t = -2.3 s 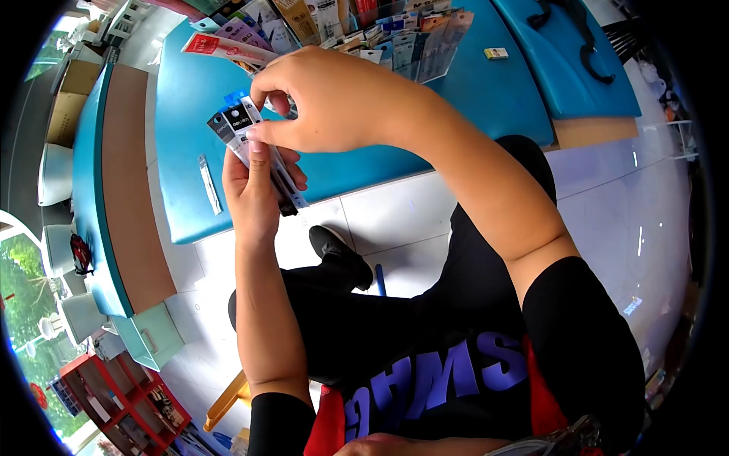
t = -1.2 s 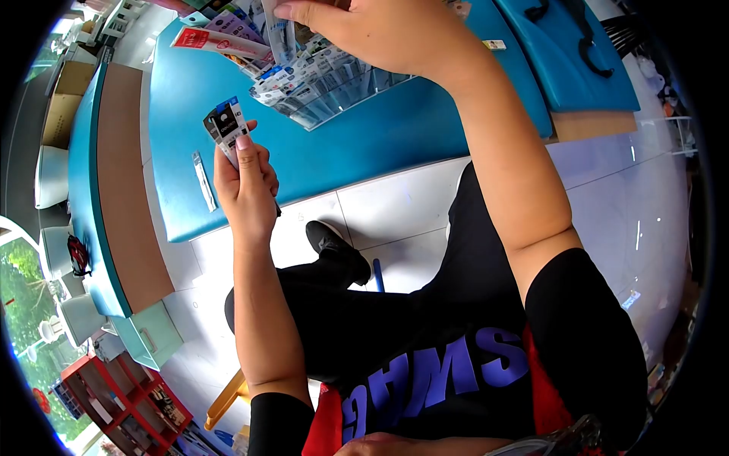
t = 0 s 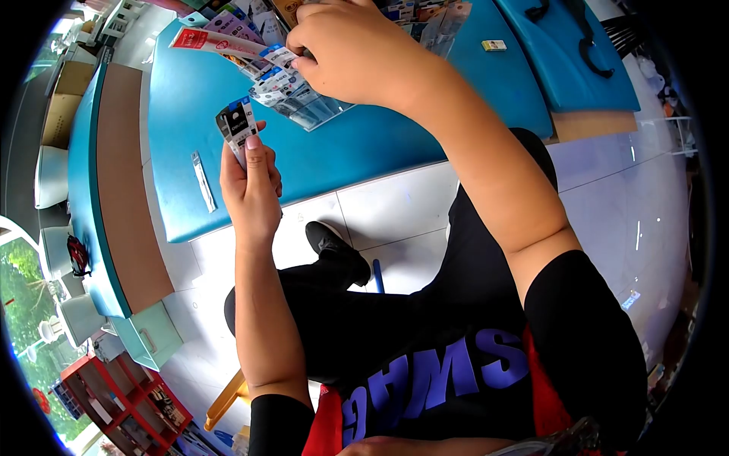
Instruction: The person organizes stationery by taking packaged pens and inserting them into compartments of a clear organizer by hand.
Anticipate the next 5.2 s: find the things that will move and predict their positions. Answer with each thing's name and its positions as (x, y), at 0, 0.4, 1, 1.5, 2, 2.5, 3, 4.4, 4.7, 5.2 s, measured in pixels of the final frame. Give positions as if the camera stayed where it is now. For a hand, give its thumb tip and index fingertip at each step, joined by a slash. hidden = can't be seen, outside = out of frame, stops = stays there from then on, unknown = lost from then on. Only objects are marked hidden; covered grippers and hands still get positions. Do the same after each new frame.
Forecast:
blue-topped white pen refill pack: (239, 105) (242, 104) (245, 102) (245, 102) (241, 99) (273, 147) (263, 112) (272, 55) (279, 58) hidden
black pen refill pack: hidden hidden hidden hidden hidden (226, 123) (224, 127) (236, 114) (233, 106) (228, 113)
clear refill pack with black header: (243, 139) (245, 137) (246, 137) (247, 137) (249, 138) (256, 144) (250, 146) (233, 140) (231, 132) (227, 139)
left hand: (252, 135)/(264, 124) (255, 135)/(266, 124) (256, 135)/(266, 124) (258, 134)/(267, 123) (257, 136)/(268, 121) (259, 142)/(284, 121) (259, 142)/(277, 127) (241, 135)/(260, 121) (237, 133)/(259, 119) (233, 140)/(253, 126)
right hand: (295, 42)/(303, 40) (298, 41)/(304, 39) (305, 48)/(310, 44) (299, 31)/(299, 31) (284, 28)/(282, 31) (257, 57)/(255, 50) (233, 27)/(237, 31) (273, 51)/(279, 34) (285, 67)/(294, 54) (286, 59)/(263, 44)

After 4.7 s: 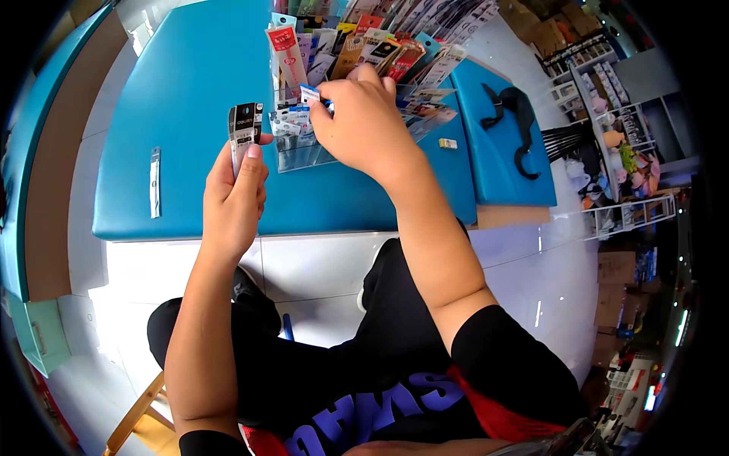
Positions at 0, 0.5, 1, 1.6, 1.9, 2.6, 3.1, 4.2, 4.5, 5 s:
black pen refill pack: (257, 119) (253, 122) (259, 122) (283, 133) (328, 71) (333, 59) (326, 69) (300, 99) (293, 104) hidden
clear refill pack with black header: (243, 141) (239, 146) (246, 147) (258, 146) (238, 142) (239, 143) (241, 143) (249, 140) stops
left hand: (254, 145)/(269, 142) (249, 150)/(265, 145) (253, 152)/(265, 146) (264, 157)/(280, 157) (246, 149)/(259, 139) (246, 152)/(263, 146) (248, 153)/(265, 147) (256, 149)/(271, 144) (255, 151)/(271, 146) (259, 151)/(278, 148)
right hand: (314, 107)/(320, 100) (332, 104)/(318, 81) (322, 88)/(319, 65) (299, 109)/(300, 107) (366, 56)/(367, 42) (373, 52)/(374, 37) (357, 58)/(358, 44) (311, 101)/(309, 97) (307, 108)/(310, 103) (317, 104)/(316, 72)

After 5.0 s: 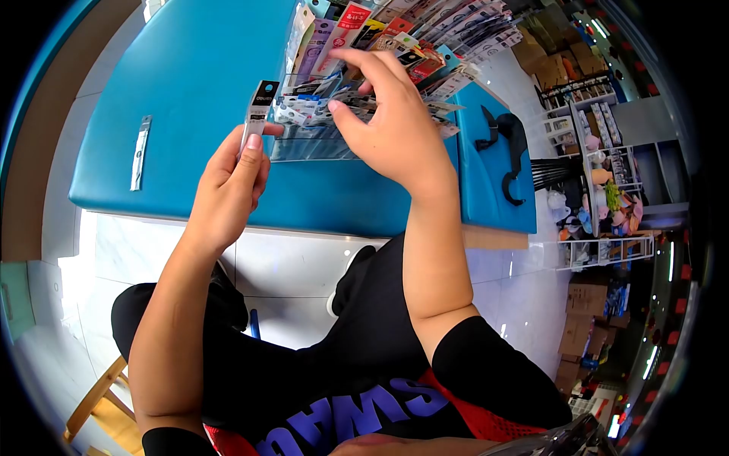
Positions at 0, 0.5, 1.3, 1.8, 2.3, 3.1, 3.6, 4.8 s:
clear refill pack with black header: (255, 122) (303, 111) (382, 61) (382, 60) (401, 56) (410, 57) (409, 61) (345, 76)
clear refill pack with gray header: hidden (255, 141) (246, 129) (247, 128) (249, 129) (252, 130) hidden (252, 130)
left hand: (260, 133)/(279, 134) (277, 148)/(286, 139) (238, 128)/(261, 132) (239, 127)/(261, 134) unknown
right hand: (331, 95)/(336, 62) (323, 87)/(321, 81) (418, 53)/(418, 43) (430, 51)/(424, 43) (436, 51)/(431, 43) (445, 48)/(436, 49) (444, 51)/(436, 47) (355, 69)/(361, 71)

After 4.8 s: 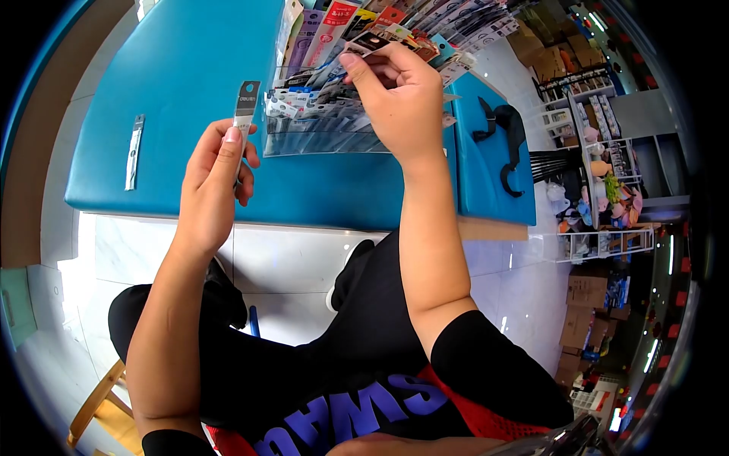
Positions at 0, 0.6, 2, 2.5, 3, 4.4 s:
clear refill pack with black header: (336, 66) (330, 67) (336, 68) (322, 75) (324, 66) (318, 72)
clear refill pack with gray header: (243, 124) hidden (244, 128) (246, 129) (247, 128) (246, 91)
right hand: (346, 59)/(352, 61) (338, 62)/(343, 65) (342, 58)/(344, 66) (330, 76)/(341, 79) (320, 77)/(335, 74) (330, 79)/(334, 67)

